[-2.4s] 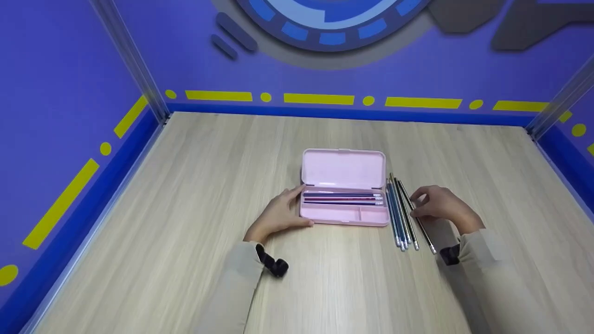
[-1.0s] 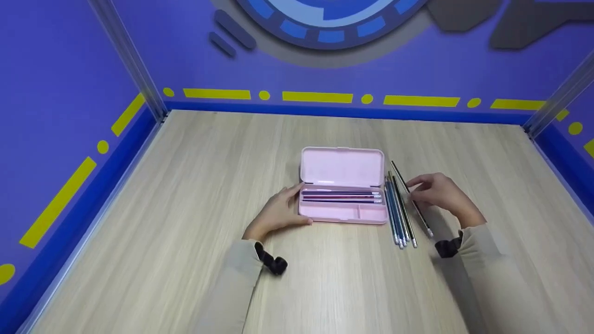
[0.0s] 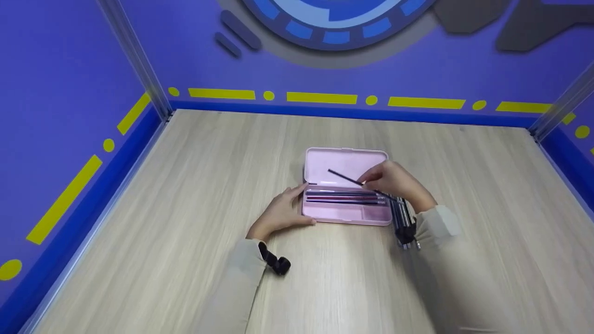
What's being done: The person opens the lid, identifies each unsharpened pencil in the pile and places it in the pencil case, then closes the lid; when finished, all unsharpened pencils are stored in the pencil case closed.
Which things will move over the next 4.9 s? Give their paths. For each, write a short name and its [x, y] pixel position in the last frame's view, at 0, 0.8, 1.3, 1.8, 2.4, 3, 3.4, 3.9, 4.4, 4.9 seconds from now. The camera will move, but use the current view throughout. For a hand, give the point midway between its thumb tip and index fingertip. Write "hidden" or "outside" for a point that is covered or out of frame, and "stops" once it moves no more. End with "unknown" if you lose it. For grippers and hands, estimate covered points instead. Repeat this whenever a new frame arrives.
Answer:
dark striped unsharpened pencil: [365, 186] [345, 197] stops
black striped unsharpened pencil: [408, 213] [408, 213] [408, 213] [408, 213] [408, 213] [410, 213] [415, 212] [418, 208] [414, 196] [392, 187]
right hand: [365, 188] [344, 202] [344, 201] [363, 194] [403, 196] [408, 207] [411, 206] [413, 205] [410, 194] [392, 189]

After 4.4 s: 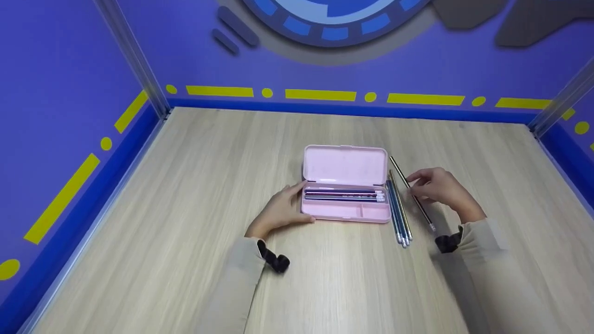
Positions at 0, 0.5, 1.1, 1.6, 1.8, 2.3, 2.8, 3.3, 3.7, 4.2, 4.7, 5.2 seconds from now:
black striped unsharpened pencil: [413, 193] [392, 184] [359, 183] [344, 192] stops
yellow unsharpened pencil: [401, 204] [401, 204] [401, 204] [401, 204] [401, 204] [401, 204] [401, 204] [401, 204] [401, 204] [405, 205] [410, 204] [409, 195]
right hand: [410, 191] [391, 186] [358, 187] [344, 197] [342, 198] [342, 197] [361, 192] [390, 191] [400, 198] [404, 200] [408, 201] [409, 193]

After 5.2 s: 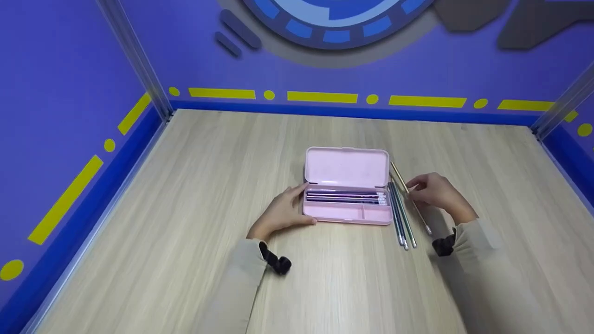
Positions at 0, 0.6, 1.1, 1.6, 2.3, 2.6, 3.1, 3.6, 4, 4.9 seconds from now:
yellow unsharpened pencil: [411, 198] [394, 178] [361, 181] [348, 188] [344, 194] stops
right hand: [410, 196] [395, 179] [364, 186] [349, 192] [345, 198] [346, 197] [363, 166] [356, 151] [352, 154] [357, 164]

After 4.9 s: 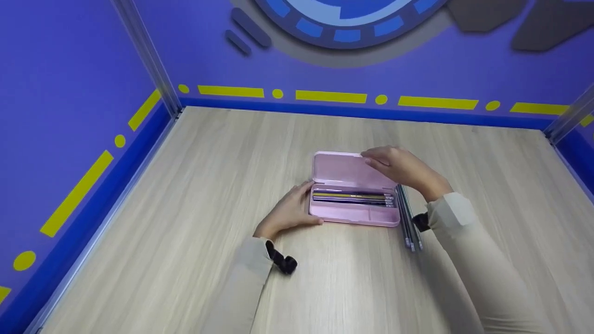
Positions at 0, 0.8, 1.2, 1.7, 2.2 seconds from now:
pink pencil case lid: [355, 170] [355, 182] [354, 189] [354, 198] [354, 201]
right hand: [366, 165] [369, 186] [368, 197] [365, 212] [365, 218]

